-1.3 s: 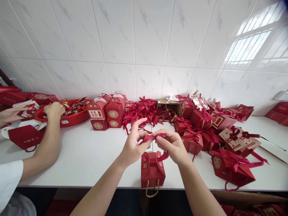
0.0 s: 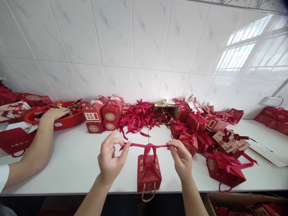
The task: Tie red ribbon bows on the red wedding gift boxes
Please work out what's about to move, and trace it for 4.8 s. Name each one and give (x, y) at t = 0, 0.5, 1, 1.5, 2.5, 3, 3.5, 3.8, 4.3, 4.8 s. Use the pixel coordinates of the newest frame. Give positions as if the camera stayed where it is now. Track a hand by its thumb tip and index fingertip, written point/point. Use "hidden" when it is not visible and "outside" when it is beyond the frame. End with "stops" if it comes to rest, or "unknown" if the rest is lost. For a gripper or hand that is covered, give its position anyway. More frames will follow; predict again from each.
red gift box with gold rope handles: (149, 174) (149, 174) (149, 175) (150, 175) (150, 175) (154, 176) (153, 175) (149, 174) (147, 175) (147, 177)
red satin ribbon: (149, 146) (149, 162) (148, 165) (148, 166) (150, 166) (162, 161) (153, 159) (153, 158) (147, 163) (157, 158)
left hand: (129, 145)/(117, 130) (111, 168)/(110, 166) (143, 165)/(141, 154) (144, 166)/(137, 166) (137, 162)/(134, 164) (154, 163)/(157, 165) (151, 159)/(151, 160) (142, 160)/(140, 160) (144, 163)/(139, 173) (161, 147)/(166, 141)
right hand: (171, 148)/(168, 145) (188, 163)/(190, 159) (154, 163)/(159, 161) (157, 162)/(165, 173) (162, 162)/(167, 175) (166, 159)/(165, 165) (155, 162)/(151, 156) (155, 159)/(153, 164) (151, 162)/(148, 164) (149, 163)/(152, 172)

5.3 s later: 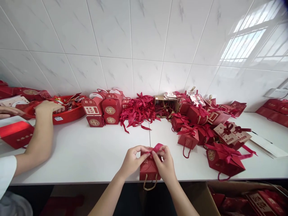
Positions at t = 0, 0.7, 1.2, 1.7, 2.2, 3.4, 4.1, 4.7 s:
red satin ribbon: (154, 150) (151, 153) (153, 153) (153, 155) (153, 151) (152, 159) (149, 161) (151, 163)
left hand: (149, 152)/(150, 155) (149, 154)/(150, 155) (152, 157)/(151, 155) (149, 155)/(150, 154) (150, 155)/(153, 153) (147, 155)/(148, 157) (146, 160)/(146, 161) (141, 154)/(141, 155)
right hand: (154, 151)/(156, 152) (154, 155)/(151, 157) (154, 152)/(151, 160) (159, 156)/(155, 156) (152, 153)/(150, 156) (160, 159)/(161, 153) (154, 159)/(149, 156) (154, 166)/(146, 166)

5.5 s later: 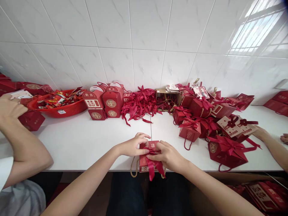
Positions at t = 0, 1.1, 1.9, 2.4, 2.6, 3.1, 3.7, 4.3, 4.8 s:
red gift box with gold rope handles: (150, 158) (149, 156) (149, 155) (149, 154) (149, 154) (149, 154) (149, 155) (150, 155) (167, 142)
red satin ribbon: (152, 156) (150, 147) (150, 146) (151, 145) (151, 145) (150, 144) (151, 145) (150, 147) (171, 132)
left hand: (149, 152)/(146, 151) (154, 148)/(151, 149) (153, 152)/(150, 150) (155, 153)/(149, 150) (155, 153)/(150, 150) (154, 153)/(148, 152) (155, 153)/(151, 151) (155, 154)/(151, 153) (145, 146)/(142, 137)
right hand: (153, 157)/(146, 157) (155, 151)/(155, 146) (160, 149)/(161, 143) (159, 147)/(159, 141) (157, 143)/(158, 139) (160, 145)/(161, 142) (160, 148)/(163, 152) (162, 150)/(162, 148) (176, 161)/(179, 138)

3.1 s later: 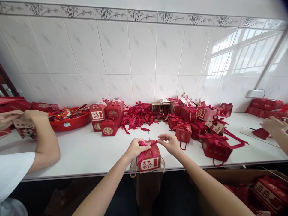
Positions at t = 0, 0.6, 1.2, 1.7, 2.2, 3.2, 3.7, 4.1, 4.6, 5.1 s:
red gift box with gold rope handles: (149, 158) (149, 159) (150, 159) (165, 144) (177, 136) (198, 123) stops
red satin ribbon: (149, 145) (150, 146) (149, 148) (166, 132) (179, 126) (202, 115) stops
red gift box with red cord handles: (109, 127) (109, 127) (109, 127) (109, 127) (109, 127) (109, 127) (109, 127) (109, 127) (109, 129) (130, 137)
left hand: (152, 146)/(146, 147) (153, 145)/(149, 146) (152, 147)/(149, 147) (144, 141)/(141, 136) (140, 159)/(139, 150) (142, 156)/(139, 148) (142, 156)/(138, 149) (142, 157)/(139, 150) (116, 133)/(99, 129) (130, 141)/(121, 132)
right hand: (157, 141)/(157, 139) (157, 143)/(160, 148) (159, 144)/(159, 144) (170, 149)/(171, 132) unknown

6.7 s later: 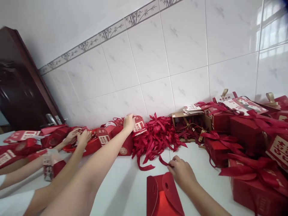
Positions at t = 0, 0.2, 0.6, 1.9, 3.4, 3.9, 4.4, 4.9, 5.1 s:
red gift box with red cord handles: (163, 197) (163, 197) (163, 197) (163, 177) (165, 181) (166, 181) (165, 182) (165, 182) (164, 180)
red gift box with double happiness label: (138, 126) (136, 128) (107, 163) (107, 169) stops
red satin ribbon: (163, 161) (163, 161) hidden (177, 164) (173, 166) (172, 169) (162, 160) (170, 141) (187, 140)
left hand: (136, 117)/(136, 117) (130, 117)/(131, 117) (103, 153)/(106, 152) (156, 170)/(163, 160) (161, 166)/(164, 165) (157, 161)/(160, 160) (155, 160)/(156, 155) (158, 165)/(159, 159) (158, 164)/(159, 159)
right hand: (171, 165)/(169, 165) (171, 168)/(165, 159) (171, 173)/(172, 175) (173, 148)/(173, 145) (170, 165)/(166, 163) (161, 161)/(158, 164) (156, 157)/(158, 161) (174, 128)/(173, 131) (205, 119)/(200, 127)

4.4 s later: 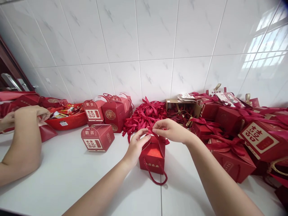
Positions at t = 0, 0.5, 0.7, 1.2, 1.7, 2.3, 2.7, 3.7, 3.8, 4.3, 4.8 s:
red gift box with red cord handles: (153, 155) (153, 156) (153, 154) (156, 156) (156, 157) (156, 159) (156, 159) (154, 157) (153, 155) (154, 145) (154, 145)
red satin ribbon: (158, 134) (179, 111) (206, 106) (204, 142) (163, 145) (158, 147) (155, 145) (144, 138) (146, 140) (152, 132) (152, 133)
left hand: (151, 135)/(151, 131) (152, 139)/(153, 135) (153, 138)/(153, 135) (145, 134)/(151, 132) (142, 134)/(149, 131) (145, 136)/(149, 132) (143, 134)/(145, 134) (140, 133)/(137, 136) (143, 131)/(141, 137) (141, 129)/(140, 140) (141, 137)/(134, 141)
right hand: (153, 131)/(154, 135) (189, 97)/(186, 101) (234, 82)/(230, 89) (224, 91)/(221, 102) (155, 138)/(161, 139) (149, 139)/(154, 143) (149, 140)/(152, 144) (161, 158)/(167, 147) (159, 153)/(161, 141) (158, 130)/(165, 137) (161, 132)/(169, 135)

